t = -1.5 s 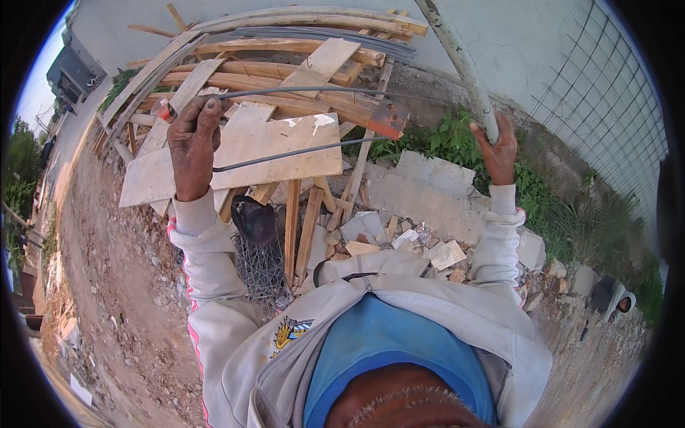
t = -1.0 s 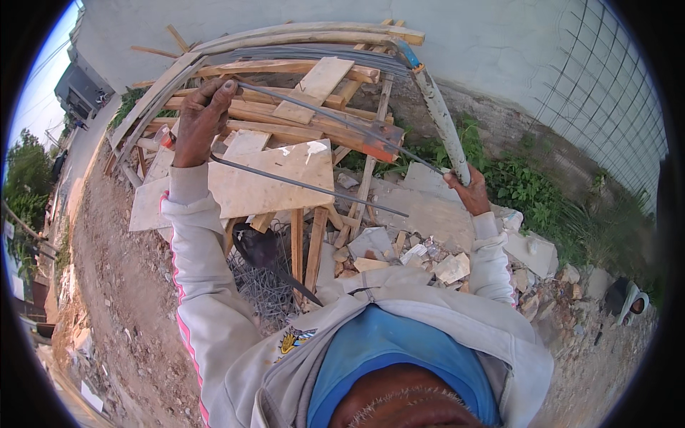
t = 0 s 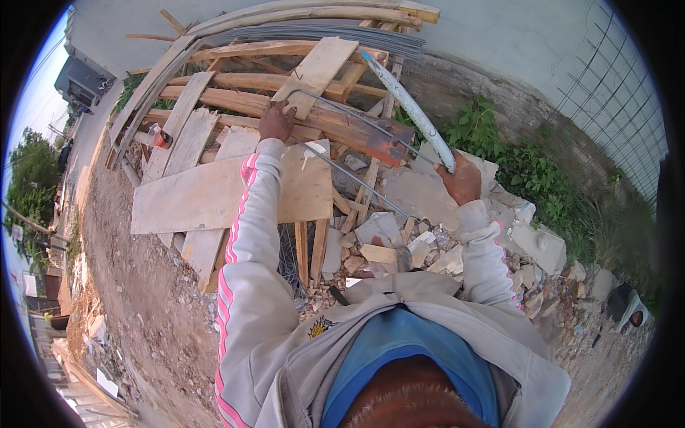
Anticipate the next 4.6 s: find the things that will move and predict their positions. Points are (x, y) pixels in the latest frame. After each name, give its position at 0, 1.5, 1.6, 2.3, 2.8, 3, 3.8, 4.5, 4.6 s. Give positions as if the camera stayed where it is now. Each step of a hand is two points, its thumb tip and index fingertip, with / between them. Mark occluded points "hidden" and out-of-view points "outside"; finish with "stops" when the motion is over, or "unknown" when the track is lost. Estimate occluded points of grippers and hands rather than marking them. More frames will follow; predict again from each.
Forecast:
bent steel rebar stirrup: (348, 111) (363, 111) (361, 109) (359, 117) (357, 119) (354, 121) (361, 119) (357, 107) (359, 107)
long pipe rebar bender with blue tip: (433, 137) (492, 162) (497, 164) (500, 152) (492, 142) (486, 143) (488, 145) (493, 189) (492, 188)
left hand: (293, 110)/(287, 103) (324, 92)/(298, 78) (324, 92)/(298, 77) (318, 96)/(296, 79) (318, 97)/(295, 80) (317, 97)/(295, 80) (318, 96)/(296, 79) (320, 93)/(296, 78) (324, 93)/(299, 78)
right hand: (436, 166)/(448, 157) (499, 211)/(510, 199) (504, 215)/(514, 203) (521, 151)/(526, 145) (505, 131)/(514, 128) (499, 130)/(510, 129) (511, 142)/(512, 135) (509, 206)/(518, 199) (503, 208)/(517, 198)

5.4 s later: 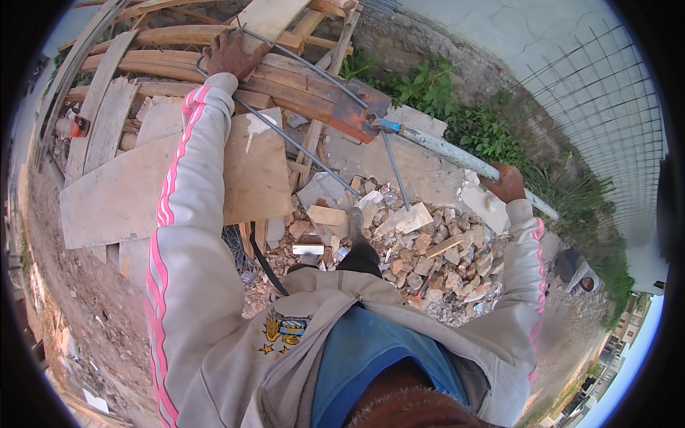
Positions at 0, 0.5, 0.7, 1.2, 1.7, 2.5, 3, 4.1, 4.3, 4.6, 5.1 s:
bent steel rebar stirrup: (307, 64) (310, 63) (309, 61) (315, 61) (322, 61) (319, 61) (319, 60) (321, 58) (322, 60) (321, 58) (299, 121)
long pipe rebar bender with blue tip: (471, 162) (467, 198) (444, 223) (445, 232) (438, 213) (449, 216) (445, 214) (406, 222) (406, 223) (416, 220) (461, 225)
right hand: (481, 178)/(487, 170) (471, 216)/(483, 215) (446, 240)/(458, 242) (440, 249)/(454, 251) (439, 253)/(454, 247) (477, 277)/(470, 281) (473, 283)/(476, 291) (400, 301)/(416, 303) (397, 300)/(412, 299) (408, 293)/(424, 286) (414, 290)/(423, 290)

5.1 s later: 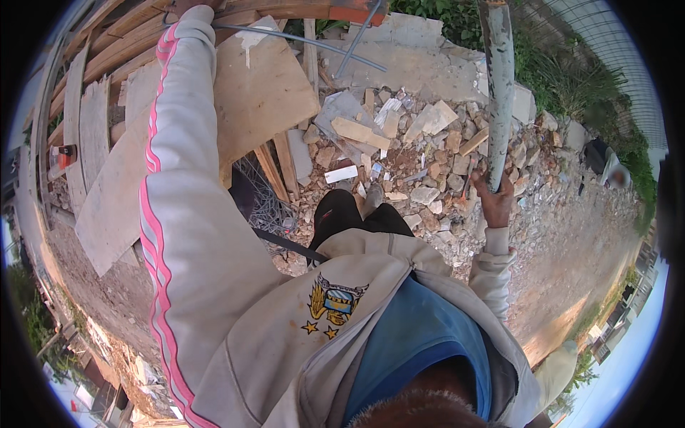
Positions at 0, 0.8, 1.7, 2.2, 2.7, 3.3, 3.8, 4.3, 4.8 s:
bent steel rebar stirrup: (294, 37) outside outside (281, 48) (287, 58) (286, 61) (285, 60) (279, 47) (247, 53)
long pipe rebar bender with blue tip: (501, 96) (397, 52) (398, 39) (447, 31) (446, 10) (441, 10) (444, 17) outside outside
left hand: outside outside (209, 22)/(193, 36) (248, 106)/(245, 104) (266, 115)/(265, 119) (265, 110)/(257, 113) (267, 108)/(256, 114) (264, 113)/(258, 117) (235, 106)/(229, 111)
right hand: (473, 175)/(480, 174) (371, 56)/(371, 64) (379, 57)/(384, 64) (420, 24)/(426, 36) (421, 13)/(430, 24) (417, 16)/(426, 26) (420, 16)/(427, 25) outside outside

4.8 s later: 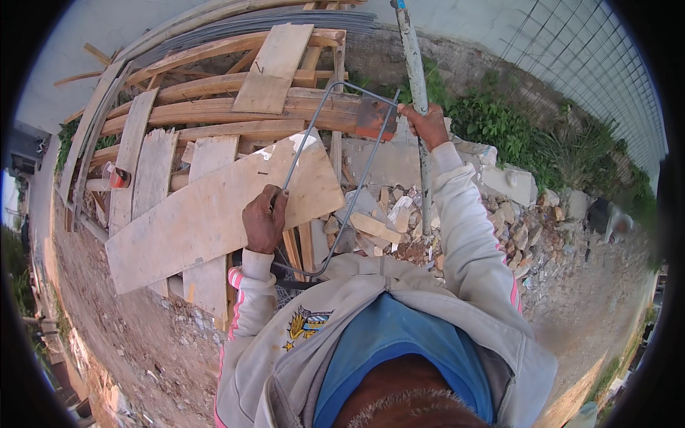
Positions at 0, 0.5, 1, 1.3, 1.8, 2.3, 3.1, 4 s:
bent steel rebar stirrup: (296, 156) (287, 132) (305, 109) (300, 147) (298, 148) (297, 149) (294, 160) (310, 167)
long pipe rebar bender with blue tip: (420, 102) (441, 100) (439, 106) (424, 124) (428, 121) (427, 118) (454, 116) (455, 112)
left hand: (284, 194)/(279, 196) (255, 161)/(253, 153) (250, 106)/(260, 96) (257, 142)/(259, 131) (263, 141)/(261, 130) (289, 104)/(270, 91) (285, 86)/(257, 78) (286, 85)/(260, 78)
right hand: (400, 107)/(406, 115) (417, 107)/(418, 110) (414, 114)/(412, 114) (402, 130)/(403, 133) (411, 116)/(416, 124) (409, 120)/(415, 130) (458, 138)/(464, 135) (467, 116)/(467, 109)

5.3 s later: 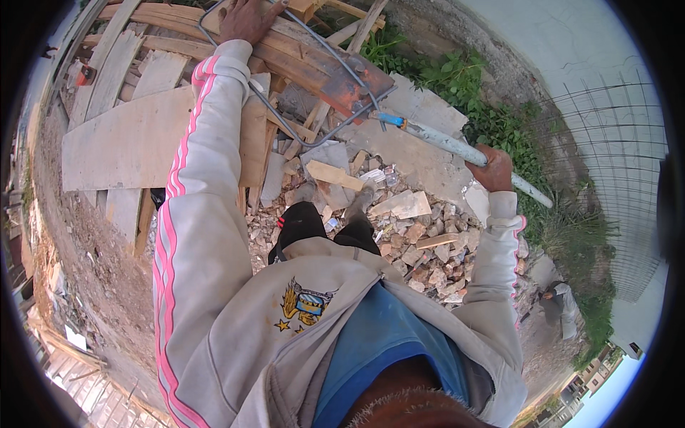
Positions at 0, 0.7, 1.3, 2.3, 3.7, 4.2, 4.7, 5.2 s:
bent steel rebar stirrup: (260, 98) (282, 82) (270, 77) (304, 68) (306, 59) (300, 62) (296, 75) (255, 86)
long pipe rebar bender with blue tip: (466, 151) (423, 217) (424, 199) (383, 249) (270, 236) (293, 255) (346, 212) (397, 276)
left hand: (279, 6)/outside (299, 5)/outside (293, 2)/outside outside (296, 20)/outside (300, 25)/outside (290, 24)/outside (285, 62)/(292, 37)
right hand: (467, 163)/(475, 157) (411, 224)/(423, 225) (430, 306)/(439, 301) (329, 349)/(335, 352) (203, 310)/(210, 303) (234, 322)/(242, 318) (306, 256)/(315, 255) (327, 285)/(331, 293)

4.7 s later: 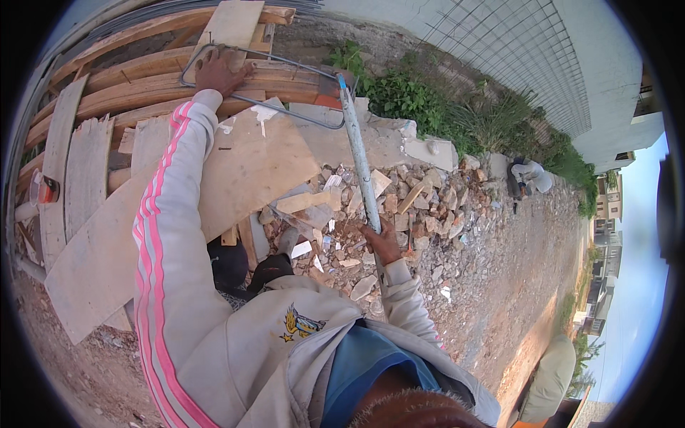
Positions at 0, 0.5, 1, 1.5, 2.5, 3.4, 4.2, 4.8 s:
bent steel rebar stirrup: (268, 106) (271, 106) (292, 90) (438, 108) (320, 136) (259, 142) (270, 139) (270, 138)
long pipe rebar bender with blue tip: (364, 177) (425, 190) (408, 187) (481, 120) (370, 42) (353, 62) (346, 66) (341, 63)
left hand: (252, 67)/(231, 50) (291, 79)/(283, 64) (359, 112)/(350, 107) (476, 0)/outside (325, 20)/(310, 32) (300, 171)/(272, 164) (281, 251)/(255, 267) (290, 257)/(271, 259)
right hand: (359, 227)/(362, 226) (390, 233)/(395, 240) (398, 234)/(400, 236) (461, 160)/(461, 163) (368, 71)/(370, 67) (349, 80)/(354, 80) (340, 82)/(340, 81) (339, 81)/(340, 79)

